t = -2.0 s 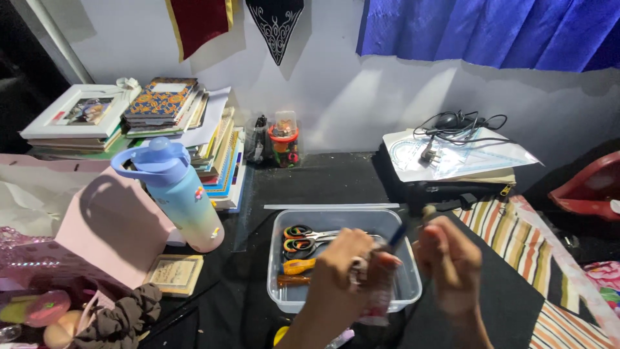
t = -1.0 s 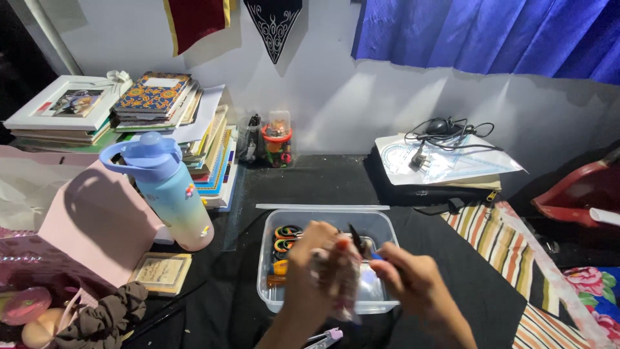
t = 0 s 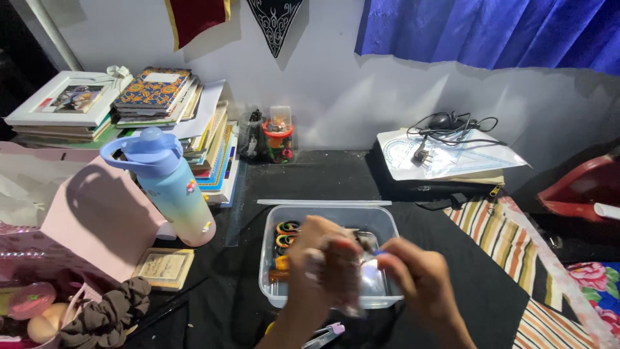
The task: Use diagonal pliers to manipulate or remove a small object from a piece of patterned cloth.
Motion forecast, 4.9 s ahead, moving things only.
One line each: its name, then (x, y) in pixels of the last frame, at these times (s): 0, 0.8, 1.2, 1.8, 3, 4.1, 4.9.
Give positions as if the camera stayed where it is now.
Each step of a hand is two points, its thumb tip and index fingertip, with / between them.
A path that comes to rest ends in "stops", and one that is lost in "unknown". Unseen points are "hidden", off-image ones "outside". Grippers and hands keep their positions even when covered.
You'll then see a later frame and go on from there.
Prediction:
blue-handled pliers: (365, 255) (352, 271) (369, 259) (375, 250) (355, 268) (416, 221) (387, 237)
pink and white patterned cloth: (340, 275) (322, 270) (339, 281) (341, 280) (326, 275) (374, 290) (355, 279)
left hand: (321, 238)/(345, 247) (313, 232)/(323, 242) (362, 261)/(347, 254) (358, 257)/(346, 255) (303, 236)/(326, 252) (391, 268)/(371, 266) (370, 250)/(355, 253)
right hand: (382, 258)/(383, 264) (360, 280)/(363, 280) (380, 273)/(384, 277) (396, 253)/(385, 265) (363, 278)/(369, 277) (437, 233)/(420, 247) (409, 239)/(396, 250)

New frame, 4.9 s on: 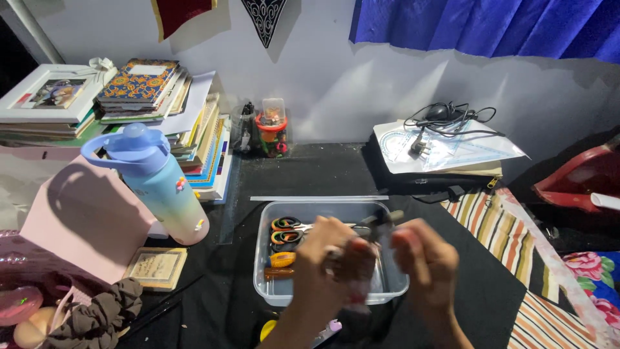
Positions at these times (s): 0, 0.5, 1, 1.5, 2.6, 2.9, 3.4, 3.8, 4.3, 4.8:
blue-handled pliers: (385, 231) (398, 215) (407, 213) (390, 220) (352, 236) (427, 196) (364, 225) (356, 230) (370, 217) (382, 217)
pink and white patterned cloth: (353, 275) (365, 281) (371, 282) (361, 278) (335, 260) (367, 279) (337, 233) (332, 233) (353, 250) (361, 252)
left hand: (368, 245)/(352, 248) (374, 257)/(363, 256) (384, 258)/(366, 255) (367, 253)/(357, 249) (337, 225)/(328, 237) (374, 258)/(362, 254) (361, 227)/(339, 213) (348, 224)/(343, 217) (358, 247)/(364, 228) (371, 253)/(377, 234)
right hand: (407, 233)/(394, 245) (421, 229)/(407, 242) (428, 227)/(414, 240) (410, 232)/(399, 244) (364, 246)/(363, 257) (449, 213)/(435, 230) (384, 231)/(379, 240) (370, 237)/(371, 239) (390, 226)/(381, 232) (405, 223)/(396, 235)

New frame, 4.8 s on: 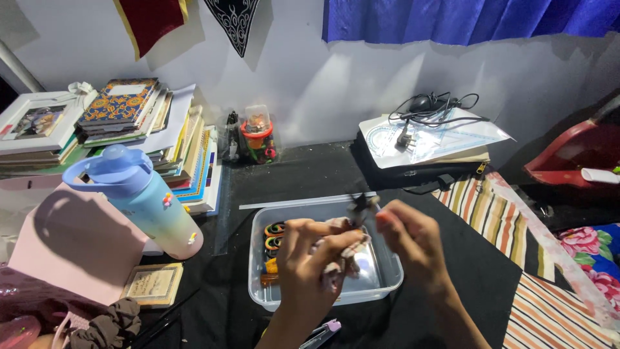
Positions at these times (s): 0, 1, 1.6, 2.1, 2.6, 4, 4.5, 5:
blue-handled pliers: (364, 214) (378, 208) (363, 227) (378, 213) (389, 197) (372, 227) (371, 227) (362, 226)
pink and white patterned cloth: (341, 252) (335, 262) (335, 256) (342, 264) (344, 267) (329, 253) (332, 253) (320, 247)
left hand: (353, 252)/(354, 233) (362, 261)/(350, 237) (358, 256)/(350, 237) (363, 268)/(359, 246) (365, 271)/(362, 246) (353, 250)/(346, 231) (352, 248)/(349, 229) (338, 242)/(337, 227)
right hand: (386, 219)/(379, 231) (400, 208)/(383, 222) (388, 227)/(383, 243) (403, 220)/(387, 222) (400, 207)/(394, 222) (372, 234)/(382, 235) (371, 237)/(380, 233) (371, 238)/(377, 232)

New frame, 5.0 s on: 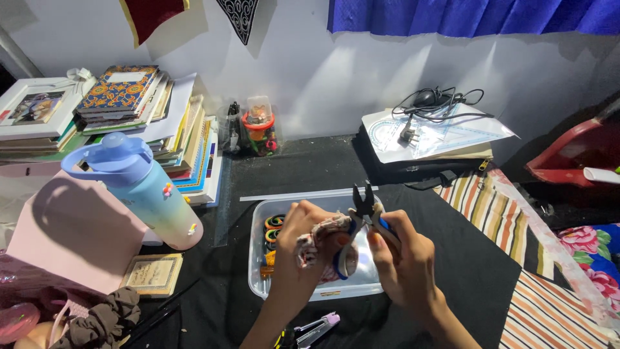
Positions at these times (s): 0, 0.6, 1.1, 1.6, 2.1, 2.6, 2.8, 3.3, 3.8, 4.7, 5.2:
blue-handled pliers: (364, 221) (344, 227) (339, 227) (354, 226) (367, 216) (405, 184) (355, 224) (343, 226) (348, 225) (395, 198) (382, 200)
pink and white patterned cloth: (322, 242) (315, 247) (310, 248) (323, 256) (327, 252) (354, 267) (321, 246) (313, 250) (319, 247) (355, 262) (348, 264)
left hand: (340, 237)/(339, 222) (340, 236)/(331, 226) (337, 241)/(327, 228) (343, 263)/(344, 242) (348, 255)/(352, 237) (382, 272)/(378, 255) (349, 248)/(332, 229) (337, 248)/(333, 228) (345, 247)/(340, 229) (383, 264)/(378, 245) (364, 271)/(369, 247)
right hand: (374, 233)/(380, 228) (363, 232)/(359, 235) (356, 237)/(357, 235) (374, 236)/(371, 241) (382, 225)/(378, 230) (419, 201)/(413, 214) (377, 234)/(374, 244) (363, 236)/(360, 235) (369, 236)/(369, 245) (414, 203)/(411, 219) (399, 207)/(387, 219)

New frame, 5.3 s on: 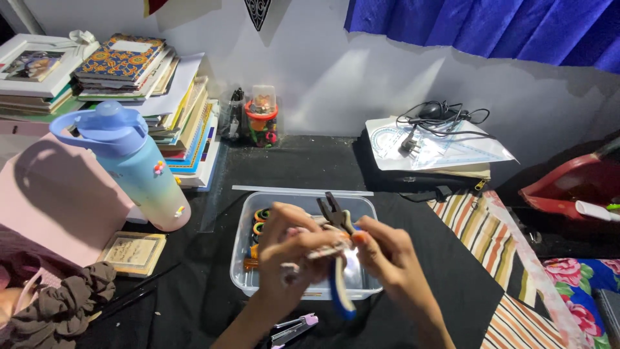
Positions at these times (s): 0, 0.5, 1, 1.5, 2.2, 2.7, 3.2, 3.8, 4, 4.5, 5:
blue-handled pliers: (340, 229) (331, 229) (340, 224) (344, 218) (406, 189) (392, 204) (374, 212) (338, 231) (392, 206) (383, 284) outside
pink and white patterned cloth: (314, 251) (293, 239) (302, 246) (309, 246) (338, 263) (329, 266) (323, 260) (303, 250) (331, 271) outside outside
left hand: (337, 258)/(339, 236) (327, 242)/(317, 219) (332, 249)/(324, 225) (334, 246)/(331, 226) (367, 281)/(366, 248) (352, 277)/(352, 249) (346, 283)/(347, 244) (340, 260)/(328, 231) (360, 285)/(360, 256) (348, 331)/(331, 327) outside
right hand: (359, 236)/(357, 251) (347, 242)/(345, 247) (356, 235)/(350, 242) (358, 230)/(358, 237) (417, 209)/(403, 219) (407, 219)/(395, 230) (388, 223)/(379, 234) (353, 245)/(352, 251) (407, 218)/(395, 228) (400, 303)/(386, 312) outside

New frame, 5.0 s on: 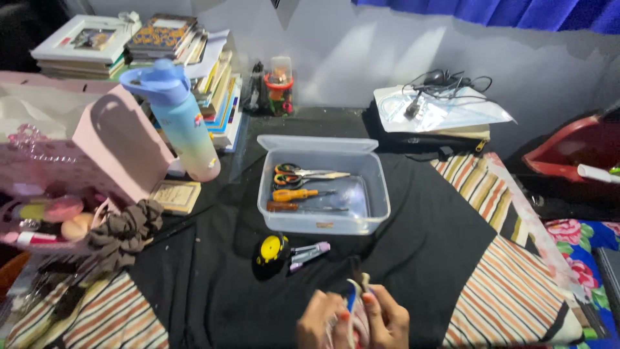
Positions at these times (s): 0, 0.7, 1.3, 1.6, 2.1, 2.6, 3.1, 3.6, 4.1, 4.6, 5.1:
blue-handled pliers: (358, 287) (370, 318) (362, 327) (375, 319) (380, 319) (354, 338) (363, 335) (382, 326) (370, 340) (346, 343) (363, 327)
pink and white patterned cloth: (347, 325) outside outside outside outside outside outside outside (311, 347) outside outside
left hand: (346, 312)/(343, 311) outside/(334, 312) outside/(342, 332) outside/(346, 338) outside/(344, 344) (334, 327)/(328, 328) (346, 348)/(335, 340) outside (296, 322)/(301, 320) (328, 339)/(328, 340) outside/(346, 337)
right hand: (368, 296)/(360, 294) (378, 328)/(369, 332) (370, 335)/(364, 334) (383, 329)/(376, 337) (389, 333)/(383, 344) outside (367, 346)/outside (391, 338)/outside outside outside (372, 339)/(369, 346)

